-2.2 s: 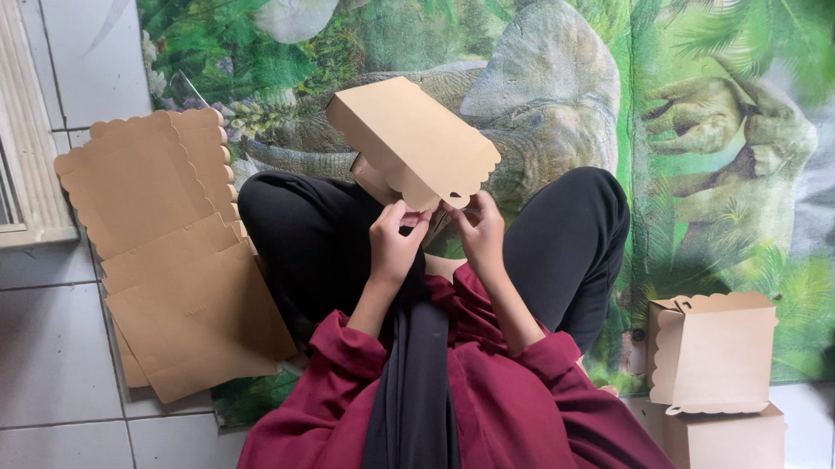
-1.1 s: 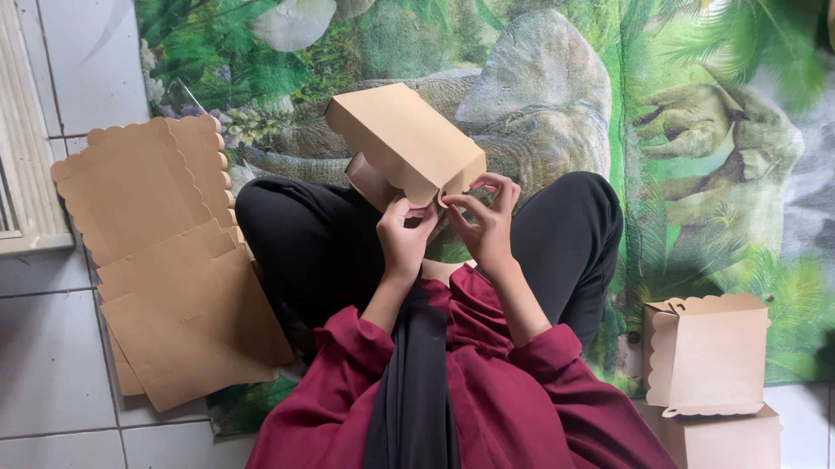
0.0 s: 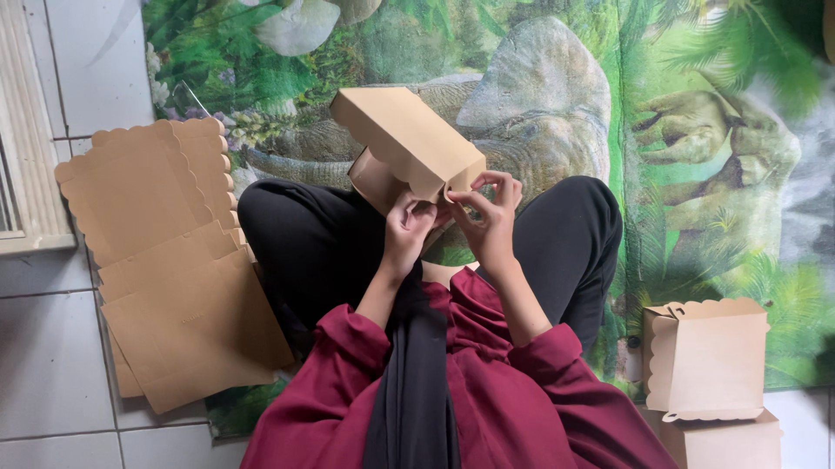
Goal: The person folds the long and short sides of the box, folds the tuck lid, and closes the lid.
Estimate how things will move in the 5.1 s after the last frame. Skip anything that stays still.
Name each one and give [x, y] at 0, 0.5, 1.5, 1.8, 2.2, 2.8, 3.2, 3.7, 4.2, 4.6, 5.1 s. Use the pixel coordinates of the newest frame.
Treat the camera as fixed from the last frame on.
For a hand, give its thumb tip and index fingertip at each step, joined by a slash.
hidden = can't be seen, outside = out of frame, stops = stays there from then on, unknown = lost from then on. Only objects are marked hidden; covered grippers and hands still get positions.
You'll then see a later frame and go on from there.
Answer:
brown cardboard box with scalloped lid: [406, 151] [409, 152] [411, 152] [413, 152] [402, 150] [402, 151] [412, 158] [411, 157] [424, 147] stops
left hand: [444, 205]/[443, 201] [433, 209]/[434, 205] [440, 209]/[438, 210] [447, 212]/[446, 213] [437, 203]/[419, 190] [443, 208]/[436, 201] [447, 221]/[440, 223] [449, 219]/[441, 225] [342, 178]/[354, 180] [372, 158]/[364, 153] [372, 181]/[356, 164]
right hand: [448, 201]/[451, 199] [456, 204]/[458, 200] [457, 204]/[455, 201] [456, 206]/[460, 206] [462, 212]/[448, 207] [462, 211]/[467, 200] [453, 212]/[449, 216] [451, 213]/[448, 213] [467, 197]/[464, 190] [474, 204]/[491, 180] [462, 201]/[483, 171]

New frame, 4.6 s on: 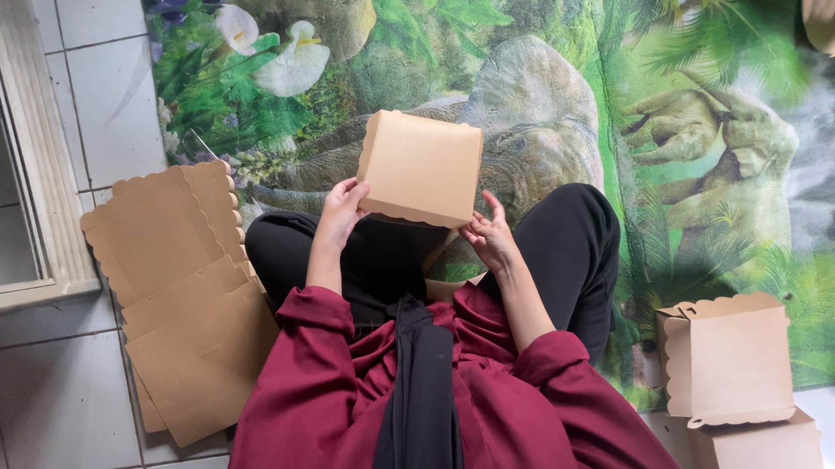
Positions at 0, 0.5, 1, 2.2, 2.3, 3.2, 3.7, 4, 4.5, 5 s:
brown cardboard box with scalloped lid: [420, 168] [416, 171] [410, 167] [409, 149] [407, 150] [411, 152] [412, 150] [415, 150] stops
left hand: [367, 182]/[360, 178] [368, 204]/[353, 189] [373, 205]/[356, 186] [387, 198]/[360, 182] [401, 213]/[361, 173] [387, 208]/[367, 178] [395, 208]/[371, 180] [394, 208]/[370, 180] [398, 211]/[370, 181] [406, 214]/[372, 183]
right hand: [469, 218]/[484, 193] [456, 216]/[475, 186] [426, 223]/[445, 182] [449, 190]/[460, 160] [449, 191]/[458, 161] [445, 195]/[461, 168] [453, 190]/[466, 162] [461, 184]/[473, 154] [453, 204]/[463, 154] [459, 177]/[471, 156]

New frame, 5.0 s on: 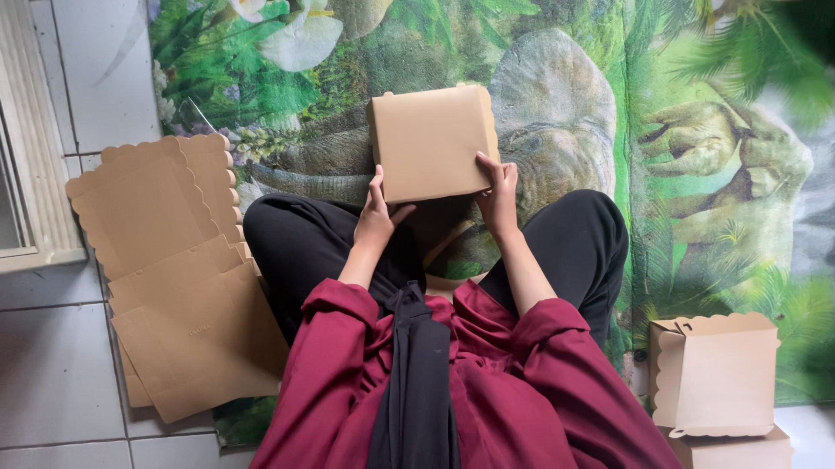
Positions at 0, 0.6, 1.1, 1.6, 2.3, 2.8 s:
left hand: [412, 206]/[381, 172] [377, 182]/[362, 174] [381, 184]/[378, 182] [395, 124]/[363, 101] [389, 113]/[364, 91] [392, 183]/[373, 176]
right hand: [472, 174]/[486, 152] [460, 194]/[476, 157] [462, 201]/[474, 158] [458, 144]/[480, 114] [467, 109]/[478, 83] [470, 169]/[480, 151]

